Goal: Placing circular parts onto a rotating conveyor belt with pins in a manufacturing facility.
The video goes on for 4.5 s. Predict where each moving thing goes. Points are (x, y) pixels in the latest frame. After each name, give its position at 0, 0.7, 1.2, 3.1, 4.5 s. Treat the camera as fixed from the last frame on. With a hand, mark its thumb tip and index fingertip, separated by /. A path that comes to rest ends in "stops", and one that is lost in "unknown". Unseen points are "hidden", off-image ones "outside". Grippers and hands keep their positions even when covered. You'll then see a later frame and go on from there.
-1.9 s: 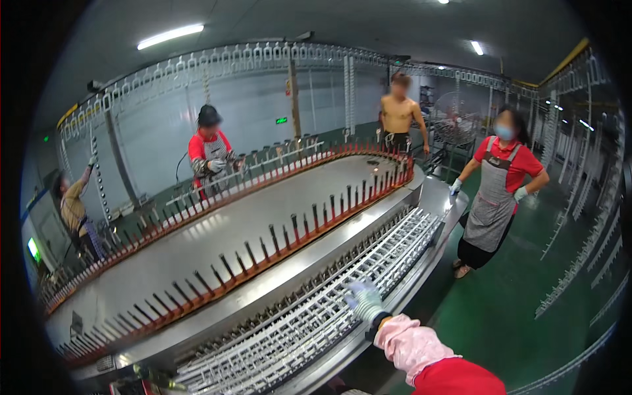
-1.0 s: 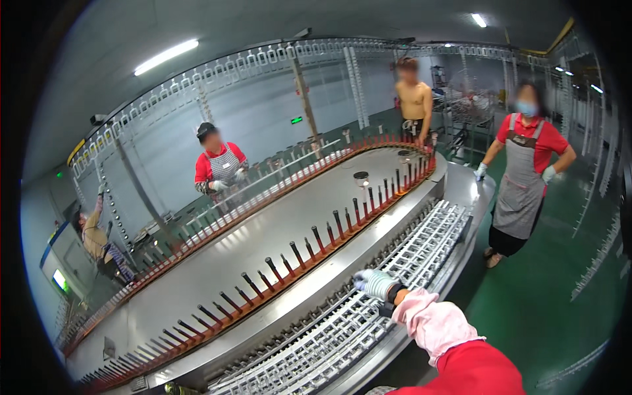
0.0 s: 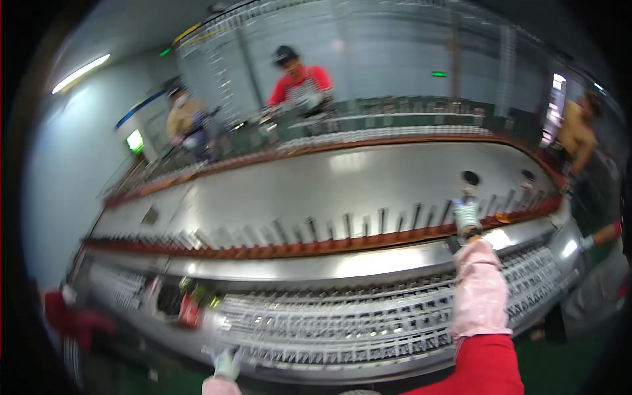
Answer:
long metal rack with hooks: (380, 355) (380, 355) (380, 355) (374, 353) (395, 338)
black disc part with stem: (470, 180) (239, 317) (236, 329) (241, 342) (249, 325)
black disc part with stem: (528, 177) (528, 177) (528, 177) (398, 178) (281, 332)
left hand: (245, 354)/(238, 347) (259, 349)/(259, 343) (270, 336)/(269, 330) (229, 339)/(237, 333) (242, 325)/(243, 320)
right hand: (459, 199)/(468, 187) (324, 290)/(310, 294) (270, 332)/(272, 329) (369, 209)/(369, 208) (385, 261)/(387, 253)

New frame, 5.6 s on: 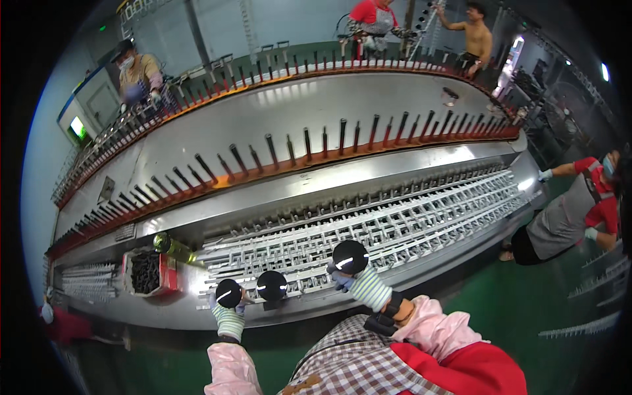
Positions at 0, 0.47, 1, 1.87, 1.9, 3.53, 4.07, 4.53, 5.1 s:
long metal rack with hooks: (375, 270) (379, 258) (378, 270) (372, 288) (375, 285) (384, 280) (384, 285) (388, 262) (377, 264)
black disc part with stem: (228, 293) (227, 283) (199, 313) (190, 319) (192, 315) (184, 321) (184, 307) (190, 296) (197, 288)
black disc part with stem: (272, 285) (265, 275) (229, 310) (221, 316) (224, 312) (210, 317) (211, 307) (218, 292) (222, 287)
black disc part with stem: (350, 257) (329, 259) (288, 297) (283, 302) (286, 298) (266, 305) (268, 299) (277, 281) (280, 276)
black disc part with stem: hidden (493, 93) (493, 93) (462, 135) (456, 158) (313, 298) (317, 295) (329, 274) (330, 269)
black disc part with stem: hidden hidden hidden (495, 103) (495, 103) (424, 93) (478, 151) (414, 246) (409, 235)
left hand: (214, 295)/(220, 288) (218, 283)/(224, 277) (233, 320)/(220, 318) (300, 302)/(294, 299) (303, 300)/(297, 299) (291, 299)/(280, 293) (289, 301)/(285, 292) (298, 293)/(288, 287) (297, 288)/(288, 281)
right hand: (331, 276)/(329, 271) (329, 273)/(328, 266) (394, 177)/(392, 168) (397, 159)/(388, 157) (391, 183)/(385, 181) (404, 136)/(410, 129) (383, 213)/(376, 209) (369, 277)/(366, 272) (365, 276)/(359, 261)

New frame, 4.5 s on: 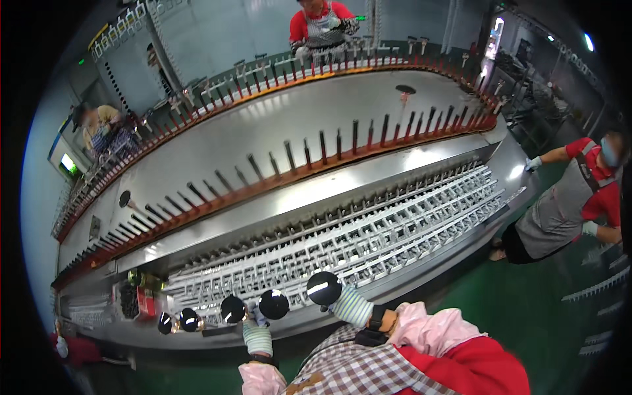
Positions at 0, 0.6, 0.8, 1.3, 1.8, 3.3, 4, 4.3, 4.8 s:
long metal rack with hooks: (351, 281) (339, 283) (339, 291) (341, 307) (340, 307) (336, 294) (330, 313) (336, 302) (331, 291)
black disc part with stem: (165, 323) (169, 316) (165, 326) (158, 343) (153, 339) hidden (149, 344) (152, 336) (154, 328)
black disc part with stem: (189, 319) (190, 315) (186, 324) (179, 341) (173, 338) (181, 316) (168, 342) (170, 335) (175, 325)
black disc part with stem: (233, 309) (232, 305) (223, 313) (213, 336) (209, 334) (215, 313) (200, 339) (203, 331) (210, 317)
black disc part with stem: (274, 303) (271, 300) (258, 310) (249, 333) (246, 332) (250, 313) (237, 337) (240, 328) (244, 313)
black disc part with stem: (324, 288) (317, 278) (300, 289) (288, 316) (287, 314) (297, 297) (277, 319) (281, 311) (282, 296)
black disc part with stem: hidden (453, 81) (453, 81) (419, 90) (441, 153) (335, 288) (318, 309) (322, 299) (321, 284)
black disc part with stem: hidden hidden hidden hidden hidden (440, 94) (402, 99) (393, 249) (373, 260)
left hand: (260, 317)/(252, 311) (258, 312)/(251, 306) (253, 322)/(242, 316) (248, 332)/(242, 329) (231, 327)/(239, 322) (249, 321)/(245, 311) (232, 330)/(231, 325) (227, 322)/(232, 317) (236, 316)/(234, 311)
right hand: (322, 302)/(319, 297) (320, 301)/(313, 285) (350, 231)/(344, 224) (400, 120)/(403, 115) (368, 212)/(360, 211) (395, 172)/(394, 167) (385, 127)/(380, 125) (373, 273)/(369, 267) (368, 281)/(362, 274)

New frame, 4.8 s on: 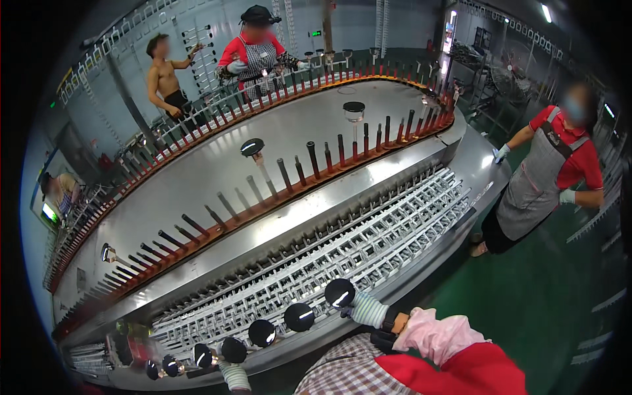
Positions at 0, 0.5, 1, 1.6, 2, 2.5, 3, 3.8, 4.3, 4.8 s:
long metal rack with hooks: (316, 319) (316, 325) (327, 339) (312, 315) (309, 314) (327, 321) (301, 344) (305, 318) (308, 326) (302, 349)
black disc part with stem: (152, 369) (154, 376) (157, 381) (147, 363) (152, 364) (155, 371) hidden hidden hidden hidden
black disc part with stem: (171, 365) (172, 373) (175, 380) (163, 360) (169, 359) (172, 367) hidden hidden hidden hidden
black disc part with stem: (202, 355) (201, 365) (206, 375) (192, 351) (198, 349) (197, 363) (179, 367) hidden hidden hidden
black disc part with stem: (233, 350) (232, 361) (237, 375) (223, 348) (227, 345) (220, 361) (198, 368) (187, 359) (187, 366) (188, 374)
black disc part with stem: (262, 333) (259, 346) (267, 361) (252, 332) (254, 330) (243, 350) (220, 361) (208, 355) (213, 359) (209, 373)
black disc part with stem: (299, 317) (296, 330) (308, 346) (291, 317) (293, 315) (293, 329) (257, 351) (241, 339) (251, 342) (242, 357)
black disc part with stem: (340, 293) (339, 305) (351, 321) (336, 292) (335, 293) (328, 310) (293, 335) (301, 308) (309, 315) (301, 336)
black disc part with stem: (354, 109) (354, 109) (331, 108) (388, 259) (388, 269) (359, 295) (324, 324) (338, 289) (338, 300) (330, 325)
black disc part with stem: hidden hidden hidden hidden (439, 86) (439, 86) (421, 91) (393, 259) (377, 278) (371, 304)
black disc part with stem: hidden hidden hidden hidden hidden hidden hidden (460, 86) (460, 86) (426, 88)
left hand: (228, 353)/(225, 348) (230, 356)/(223, 351) (236, 366)/(226, 362) (225, 356)/(221, 350) (236, 357)/(219, 354) (321, 340)/(311, 338) (296, 347)/(294, 357) (300, 324)/(294, 328) (311, 334)/(307, 339) (302, 340)/(299, 343)
right hand: (342, 311)/(336, 305) (351, 201)/(348, 188) (307, 149)/(306, 148) (371, 284)/(367, 276) (382, 292)/(372, 282) (398, 137)/(404, 126) (375, 130)/(370, 130) (379, 286)/(374, 280) (413, 159)/(411, 149) (395, 118)/(394, 118)

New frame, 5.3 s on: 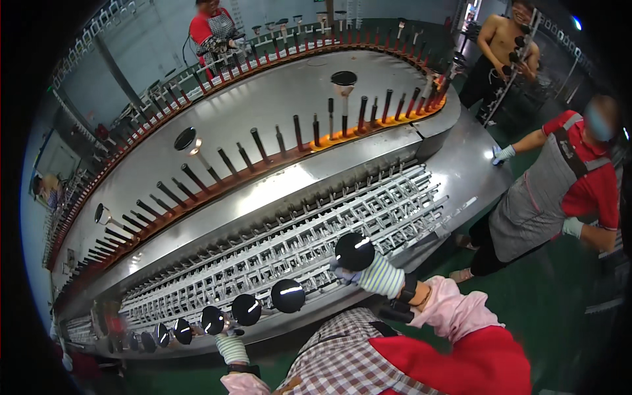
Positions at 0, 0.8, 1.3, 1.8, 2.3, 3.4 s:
long metal rack with hooks: (232, 324) (224, 316) (227, 336) (232, 318) (223, 308) (223, 334)
black disc part with stem: (162, 336) (147, 345) (136, 352) (153, 327) hidden hidden
black disc part with stem: (183, 331) (182, 327) (152, 353) (168, 323) hidden (160, 339)
black disc part with stem: (212, 320) (210, 315) (213, 335) (216, 315) (209, 304) (207, 333)
black disc part with stem: (246, 309) (240, 303) (244, 328) (248, 310) (239, 291) (237, 326)
black disc part with stem: (287, 295) (278, 287) (283, 311) (291, 297) (282, 275) (279, 311)
black disc part with stem: (354, 252) (319, 266) (327, 291) (340, 279) (326, 254) (324, 292)
black disc part with stem: hidden (383, 70) (363, 82) (423, 182) (374, 227) (368, 269)
black disc part with stem: hidden hidden hidden (454, 77) (454, 77) (378, 70)
left hand: (228, 324)/(226, 320) (230, 324)/(223, 324) (232, 337)/(236, 343) (232, 322)/(233, 323) (227, 317)/(225, 312) (233, 339)/(228, 335)
right hand: (341, 266)/(337, 257) (355, 204)/(347, 197) (350, 110)/(354, 107) (388, 225)/(387, 213) (361, 249)/(358, 241) (356, 95)/(350, 94)

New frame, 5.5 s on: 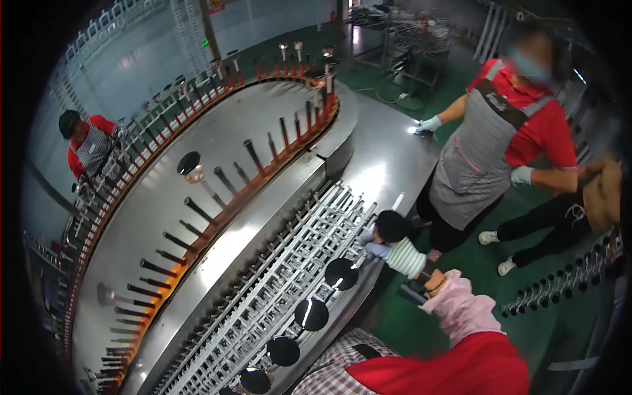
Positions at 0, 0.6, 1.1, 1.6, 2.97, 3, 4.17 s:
long metal rack with hooks: hidden (273, 337) (272, 332) (329, 270) hidden hidden hidden
black disc part with stem: (391, 226) (347, 217) (393, 186) hidden hidden hidden hidden
right hand: (368, 243)/(366, 236) (358, 250)/(353, 234) (384, 222)/(381, 216) (404, 331)/(428, 305) (450, 321)/(451, 307) (442, 326)/(443, 313) outside

